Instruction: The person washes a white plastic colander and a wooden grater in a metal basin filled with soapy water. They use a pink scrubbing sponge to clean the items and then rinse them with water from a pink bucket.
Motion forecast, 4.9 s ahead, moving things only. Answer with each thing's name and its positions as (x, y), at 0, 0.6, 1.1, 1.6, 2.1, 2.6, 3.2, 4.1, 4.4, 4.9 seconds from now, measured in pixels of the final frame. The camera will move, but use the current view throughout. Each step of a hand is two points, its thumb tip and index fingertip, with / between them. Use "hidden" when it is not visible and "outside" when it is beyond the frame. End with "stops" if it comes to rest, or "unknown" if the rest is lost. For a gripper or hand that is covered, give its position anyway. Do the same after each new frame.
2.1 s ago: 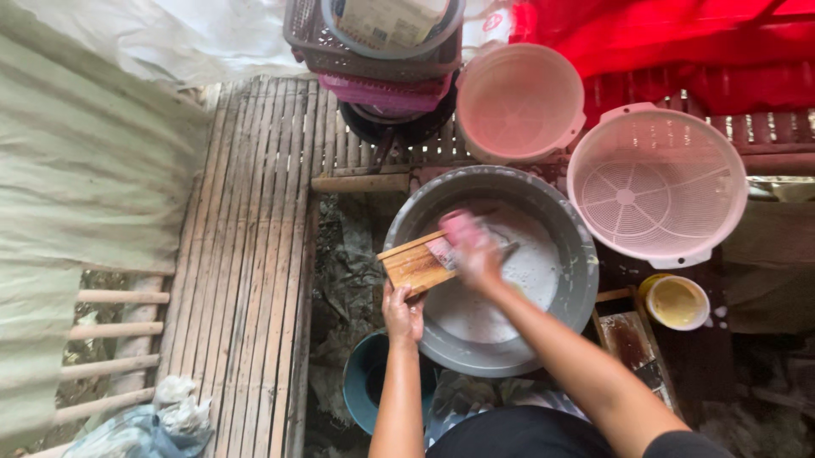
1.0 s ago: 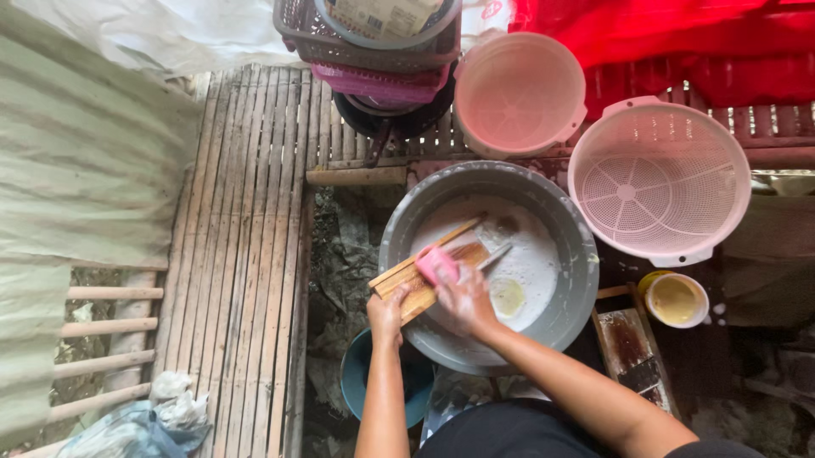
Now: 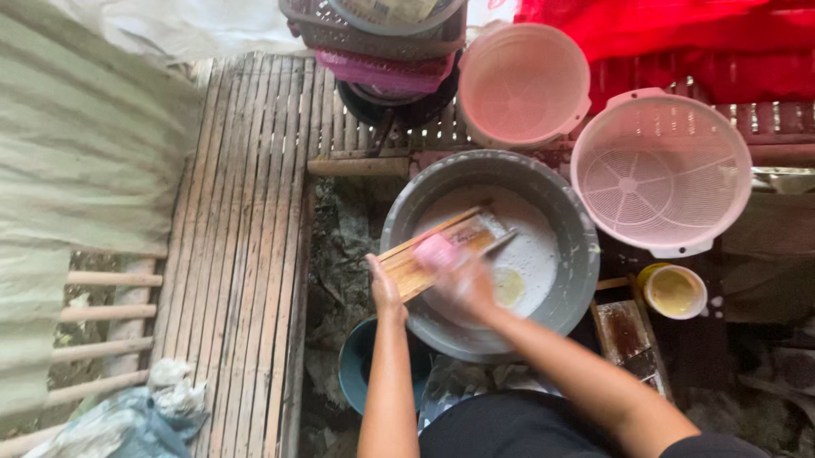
wooden grater with metal blade: (443, 252) (440, 251) (447, 244) (444, 245) (445, 245) (444, 250) (440, 231) (454, 233) (449, 233) (439, 234)
pink scrub brush: (438, 254) (442, 238) (400, 267) (434, 269) (439, 269) (454, 247) (512, 240) (459, 230) (419, 254) (518, 240)
left hand: (368, 258)/(390, 256) (370, 259)/(395, 253) (357, 260)/(399, 253) (358, 260)/(405, 251) (357, 260)/(405, 250) (401, 260)/(405, 258) (410, 263)/(403, 246) (426, 264)/(417, 249) (420, 266)/(412, 250) (419, 276)/(408, 251)
right hand: (441, 275)/(439, 252) (444, 259)/(433, 244) (414, 288)/(401, 277) (438, 291)/(432, 272) (435, 302)/(428, 284) (453, 260)/(443, 250) (494, 263)/(513, 233) (446, 257)/(447, 233) (422, 276)/(433, 248) (507, 250)/(517, 214)

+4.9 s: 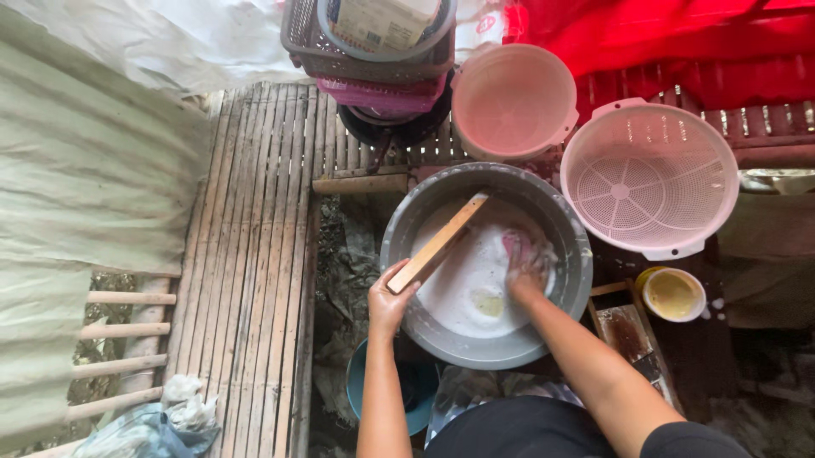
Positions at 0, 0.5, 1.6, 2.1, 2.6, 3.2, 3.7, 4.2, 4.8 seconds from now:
wooden grater with metal blade: (438, 244) (435, 251) (429, 255) (425, 254) (431, 253) (441, 252) (436, 255) stops
pink scrub brush: (517, 249) (487, 213) (442, 249) (446, 243) (445, 243) (525, 249) (466, 250) (498, 242) (468, 227)
left hand: (419, 285)/(409, 261) (412, 290)/(411, 262) (388, 291)/(394, 264) (384, 291)/(393, 261) (396, 275)/(394, 263) (364, 280)/(364, 269) (402, 277)/(392, 268) (400, 278)/(390, 269) (407, 282)/(395, 271)
right hand: (507, 260)/(515, 224) (478, 227)/(484, 207) (438, 269)/(437, 245) (445, 256)/(451, 241) (445, 257)/(450, 251) (516, 260)/(523, 233) (467, 267)/(471, 245) (488, 246)/(487, 235) (469, 238)/(470, 223)

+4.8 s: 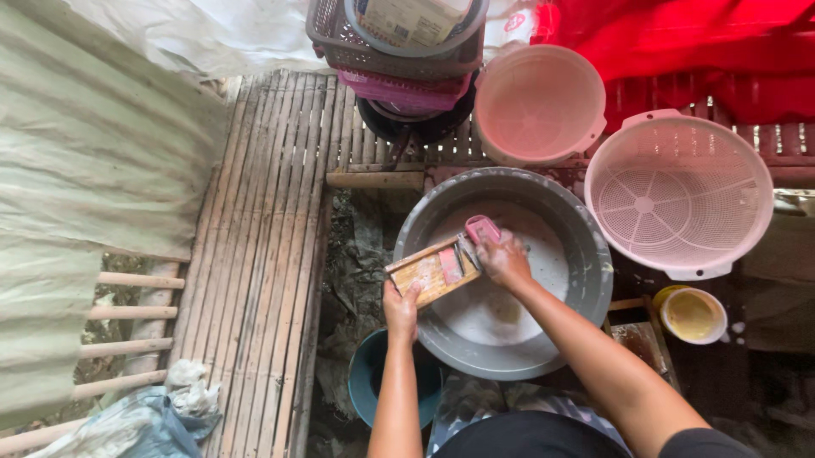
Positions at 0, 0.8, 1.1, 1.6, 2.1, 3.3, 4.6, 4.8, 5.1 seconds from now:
wooden grater with metal blade: (448, 265) (452, 260) (453, 259) (452, 257) (452, 258) (453, 256) (462, 254) (464, 255) (465, 260)
pink scrub brush: (484, 233) (494, 256) (504, 255) (481, 271) (477, 243) (485, 250) (447, 263) (433, 288) (524, 251)
left hand: (418, 285)/(406, 273) (416, 281)/(406, 274) (416, 282)/(406, 275) (417, 281)/(406, 275) (419, 282)/(407, 275) (421, 276)/(403, 269) (407, 271)/(409, 261) stops
right hand: (484, 244)/(486, 228) (489, 268)/(502, 253) (497, 257)/(503, 243) (475, 285)/(484, 263) (474, 261)/(472, 239) (483, 275)/(485, 248) (443, 290)/(443, 270) (435, 303)/(438, 288) (517, 273)/(523, 253)

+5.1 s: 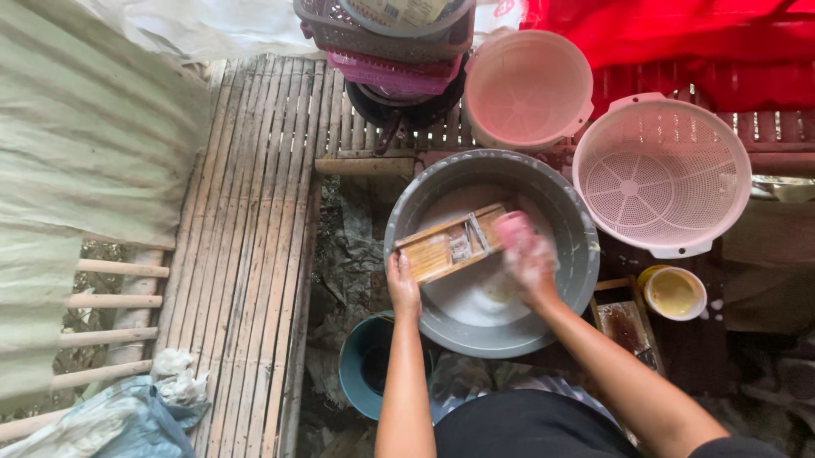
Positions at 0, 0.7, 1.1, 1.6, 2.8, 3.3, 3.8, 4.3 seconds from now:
wooden grater with metal blade: (458, 243) (451, 244) (454, 243) (456, 244) (462, 250) (445, 243) (454, 231) (461, 209)
pink scrub brush: (516, 233) (470, 262) (453, 278) (456, 262) (468, 242) (534, 247) (521, 242) (513, 212)
left hand: (403, 257)/(405, 247) (408, 259)/(411, 252) (409, 263)/(413, 256) (390, 265)/(413, 251) (426, 269)/(423, 256) (401, 232)/(385, 218) (447, 242)/(427, 218) (458, 218)/(442, 189)
right hand: (509, 255)/(515, 235) (458, 279)/(459, 256) (446, 300)/(447, 270) (447, 285)/(443, 262) (463, 262)/(464, 244) (515, 252)/(533, 244) (514, 265)/(516, 242) (505, 240)/(529, 204)

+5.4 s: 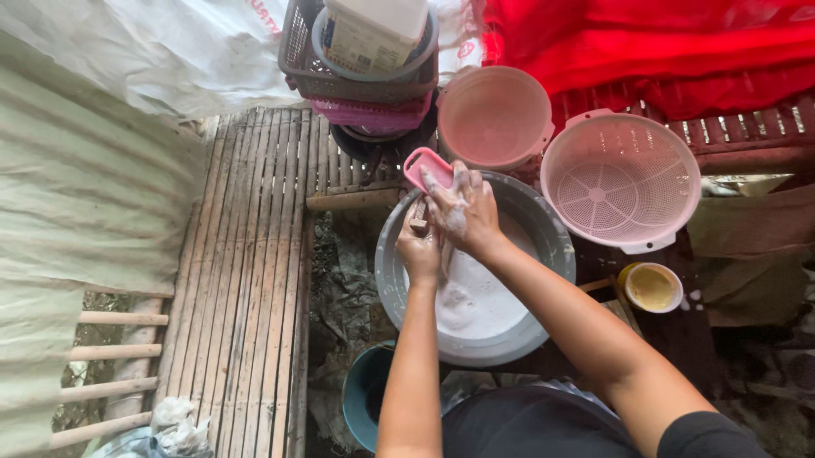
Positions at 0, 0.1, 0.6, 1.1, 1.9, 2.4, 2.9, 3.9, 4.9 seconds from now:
wooden grater with metal blade: (430, 223) (431, 224) (425, 236) (415, 234) (422, 247) (475, 222) (437, 233) (435, 264) (435, 267)
pink scrub brush: (430, 173) (435, 171) (424, 197) (435, 233) (508, 263) (491, 278) (491, 278) (463, 257) (482, 240)
left hand: (433, 214)/(420, 199) (435, 216)/(419, 199) (427, 216)/(418, 207) (424, 249)/(408, 207) (400, 217)/(392, 211) (449, 257)/(422, 206) (381, 257)/(387, 254) (382, 270)/(385, 268) (385, 272)/(389, 278)
right hand: (433, 205)/(427, 171) (433, 201)/(430, 169) (425, 221)/(423, 202) (438, 252)/(436, 226) (495, 284)/(503, 248) (477, 232)/(470, 224) (457, 255)/(462, 272) (469, 271)/(470, 257) (475, 250)/(477, 239)

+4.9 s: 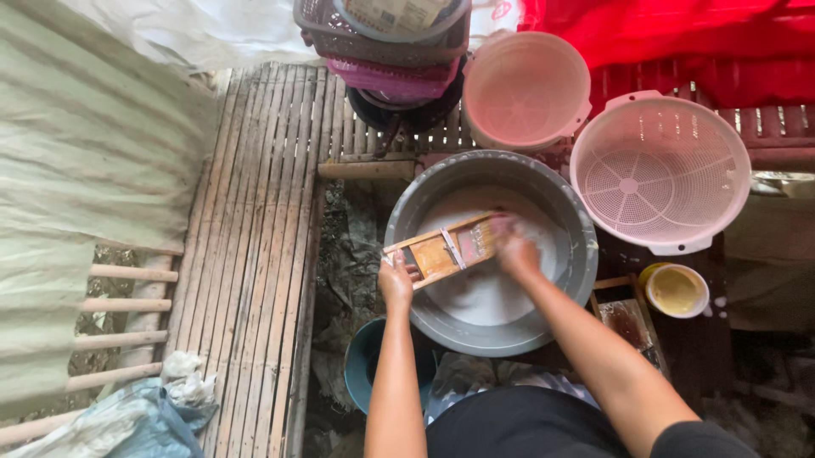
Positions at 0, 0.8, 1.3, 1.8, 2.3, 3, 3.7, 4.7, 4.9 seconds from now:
wooden grater with metal blade: (450, 251) (451, 248) (450, 244) (450, 244) (433, 230) (436, 222) (432, 231) (437, 235) (440, 234)
pink scrub brush: (504, 229) (512, 227) (480, 214) (478, 207) (527, 243) stops
soapy pale yellow sponge: hidden hidden hidden hidden hidden (474, 229) (441, 225) (443, 235) (449, 255)
left hand: (398, 252)/(401, 258) (401, 251)/(404, 254) (402, 250)/(407, 256) (400, 252)/(405, 255) (396, 231)/(397, 230) (403, 213)/(417, 198) (426, 236)/(418, 222) (425, 241)/(429, 236) (419, 245)/(424, 237)
right hand: (493, 235)/(496, 224) (502, 224)/(506, 208) (476, 230)/(475, 217) (478, 211)/(470, 207) (476, 287)/(476, 272) (483, 221)/(469, 208) (444, 220)/(446, 206) (445, 228)/(446, 216) (455, 262)/(452, 253)

